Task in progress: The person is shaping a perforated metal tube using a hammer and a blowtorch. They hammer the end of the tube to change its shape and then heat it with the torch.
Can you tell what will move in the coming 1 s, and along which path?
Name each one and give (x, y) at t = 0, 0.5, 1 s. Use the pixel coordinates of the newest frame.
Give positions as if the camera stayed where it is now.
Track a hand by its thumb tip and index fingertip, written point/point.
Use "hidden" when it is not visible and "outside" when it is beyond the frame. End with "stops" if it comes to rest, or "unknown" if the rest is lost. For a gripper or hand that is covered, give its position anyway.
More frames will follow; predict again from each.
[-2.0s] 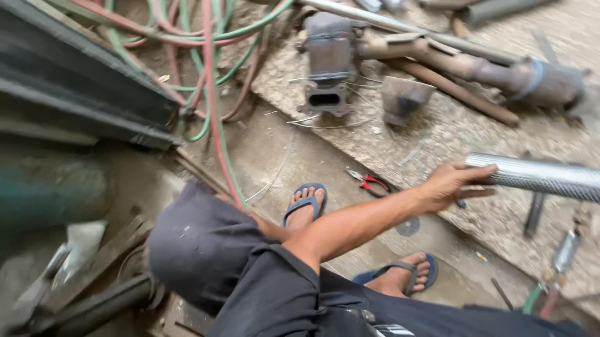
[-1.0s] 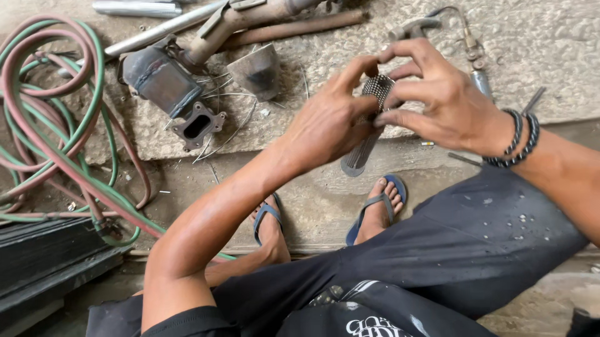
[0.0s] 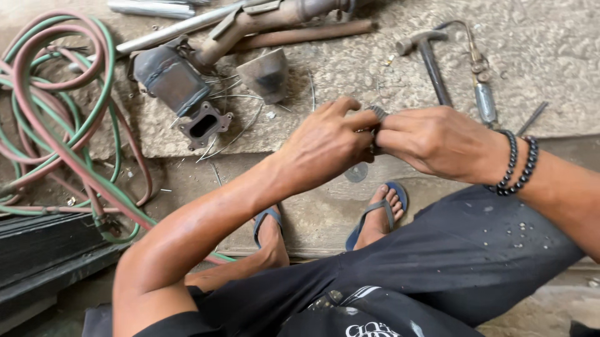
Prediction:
perforated metal tube: (373, 126) (365, 168) (373, 136)
left hand: (374, 160)/(363, 152) (372, 186)/(369, 179) (367, 147)/(359, 133)
right hand: (385, 150)/(390, 151) (383, 177)/(385, 179) (419, 83)/(415, 96)

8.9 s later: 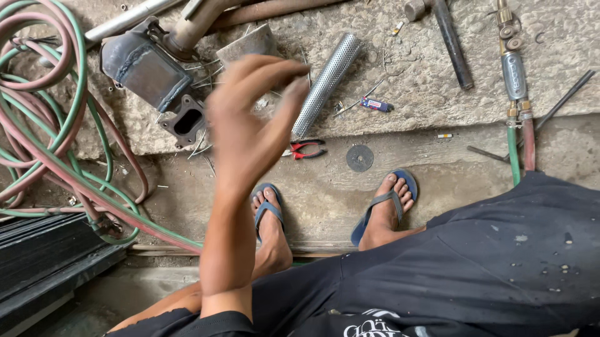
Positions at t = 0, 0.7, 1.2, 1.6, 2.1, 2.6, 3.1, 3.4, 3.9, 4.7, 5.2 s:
perforated metal tube: (326, 84) (323, 78) (345, 64) (358, 59) (363, 67) (363, 72) (365, 66) (367, 68) (368, 67) (370, 60) (371, 68)
metal hammer with dark handle: (448, 39) (448, 39) (448, 39) (446, 28) (444, 23) (397, 72) (387, 76) (394, 66) (397, 74) (402, 62) (399, 76)
small purple lighter: (376, 105) (390, 138) (401, 162) stops
left hand: (305, 93)/(303, 79) (345, 88)/(330, 99) (354, 90)/(337, 89) (339, 88)/(335, 69) (341, 96)/(336, 71) (337, 101)/(334, 77) (348, 97)/(339, 69) (349, 98)/(339, 70) (350, 98)/(341, 70) (351, 97)/(343, 72) (353, 97)/(346, 70)

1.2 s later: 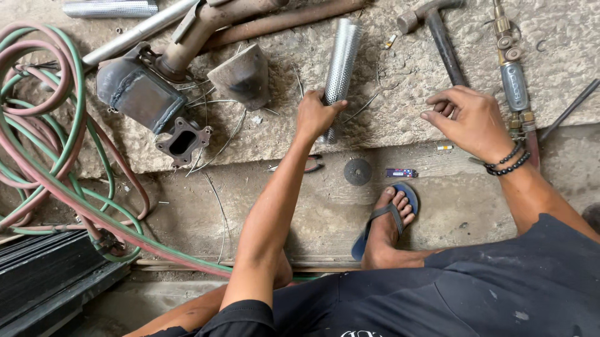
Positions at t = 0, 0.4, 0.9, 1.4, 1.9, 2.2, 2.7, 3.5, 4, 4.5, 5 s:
perforated metal tube: (337, 80) (351, 75) (356, 81) (357, 86) (359, 80) (360, 82) (362, 80) (364, 75) (365, 82) (374, 72) (385, 69)
metal hammer with dark handle: (442, 41) (440, 39) (436, 37) (389, 90) (379, 93) (385, 84) (389, 91) (394, 79) (392, 92) (453, 91) (459, 108)
left hand: (347, 106)/(331, 104) (332, 104)/(328, 84) (335, 112)/(329, 86) (331, 116)/(328, 92) (342, 112)/(332, 84) (343, 113)/(333, 85) (344, 112)/(334, 84) (346, 112)/(336, 87) (348, 111)/(339, 85) (351, 108)/(345, 80) (355, 102)/(349, 69)
right hand: (428, 120)/(433, 107) (443, 82)/(460, 61) (430, 77)/(436, 68) (390, 120)/(402, 122) (382, 121)/(402, 126) (383, 114)/(400, 117) (383, 119)/(398, 123) (389, 113)/(404, 117) (388, 116)/(402, 121) (447, 120)/(460, 130) (461, 139)/(479, 129)

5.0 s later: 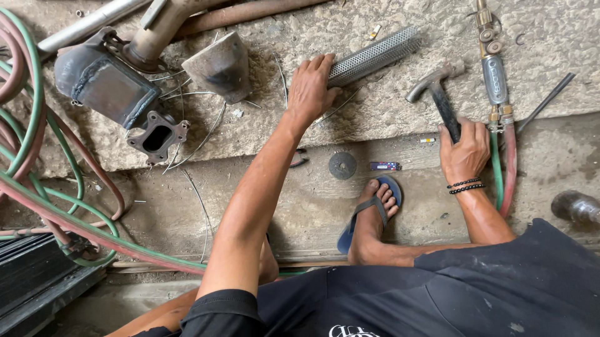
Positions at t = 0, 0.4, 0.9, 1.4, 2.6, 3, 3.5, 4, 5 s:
metal hammer with dark handle: (441, 101) (443, 103) (442, 102) (441, 100) (391, 66) (386, 66) (402, 68) (563, 32) (559, 61)
brass gas welding torch: (490, 47) (490, 47) (490, 47) (490, 47) (490, 47) (490, 47) (490, 47) (490, 47) (508, 50)
left hand: (338, 95)/(331, 60) (344, 92)/(340, 64) (341, 98)/(337, 57) (349, 98)/(343, 57) (344, 94)/(342, 69) (343, 93)/(342, 69) (346, 98)/(345, 69) (350, 96)/(344, 55) (338, 209)/(337, 206)
right hand: (442, 132)/(459, 122) (444, 132)/(458, 123) (441, 131)/(456, 119) (440, 129)/(456, 118) (389, 97)/(400, 106) (386, 100)/(400, 108) (397, 97)/(410, 110) (549, 65)/(568, 61) (491, 78)/(498, 67)

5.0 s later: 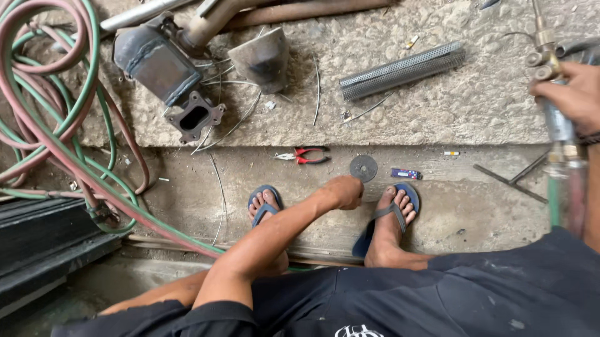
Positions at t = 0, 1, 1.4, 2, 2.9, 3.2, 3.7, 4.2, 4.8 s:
brass gas welding torch: (548, 70) (513, 110) (504, 142) (476, 173) (449, 167) (445, 170) (458, 165) (505, 147) (517, 120)
small purple lighter: (406, 174) hidden hidden (381, 85) (393, 90) (395, 91) (379, 158) (369, 203) (369, 203)
left hand: (360, 207)/(358, 205) (413, 194)/(426, 184) (399, 193)/(408, 181) (397, 96)/(405, 75) (393, 72)/(417, 89) (397, 73)/(419, 95) (407, 145)/(402, 162) (327, 117)/(323, 114) (316, 118)/(315, 118)
right hand: (531, 92)/(538, 82) (493, 124)/(484, 131) (487, 149)/(469, 160) (457, 183)/(444, 168) (432, 180)/(425, 167) (427, 181)/(422, 169) (441, 176)/(434, 165) (487, 167)/(491, 152) (490, 139)/(489, 138)

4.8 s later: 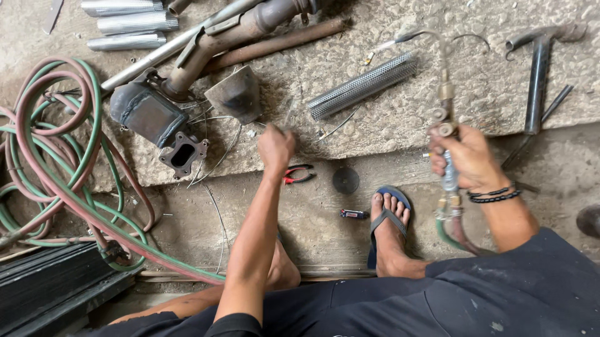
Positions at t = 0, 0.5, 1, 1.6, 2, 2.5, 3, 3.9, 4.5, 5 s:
brass gas welding torch: (446, 122) (429, 128) (422, 136) (417, 138) stops
thin filler wire: (288, 114) (301, 97) (333, 84) (345, 80) stops
left hand: (285, 142)/(285, 142) (283, 119)/(287, 112) (304, 96)/(308, 94) (325, 90)/(326, 88) stops
right hand: (432, 141)/(433, 141) (441, 126)/(420, 149) (428, 134)/(414, 157) (423, 138)/(411, 161) stops

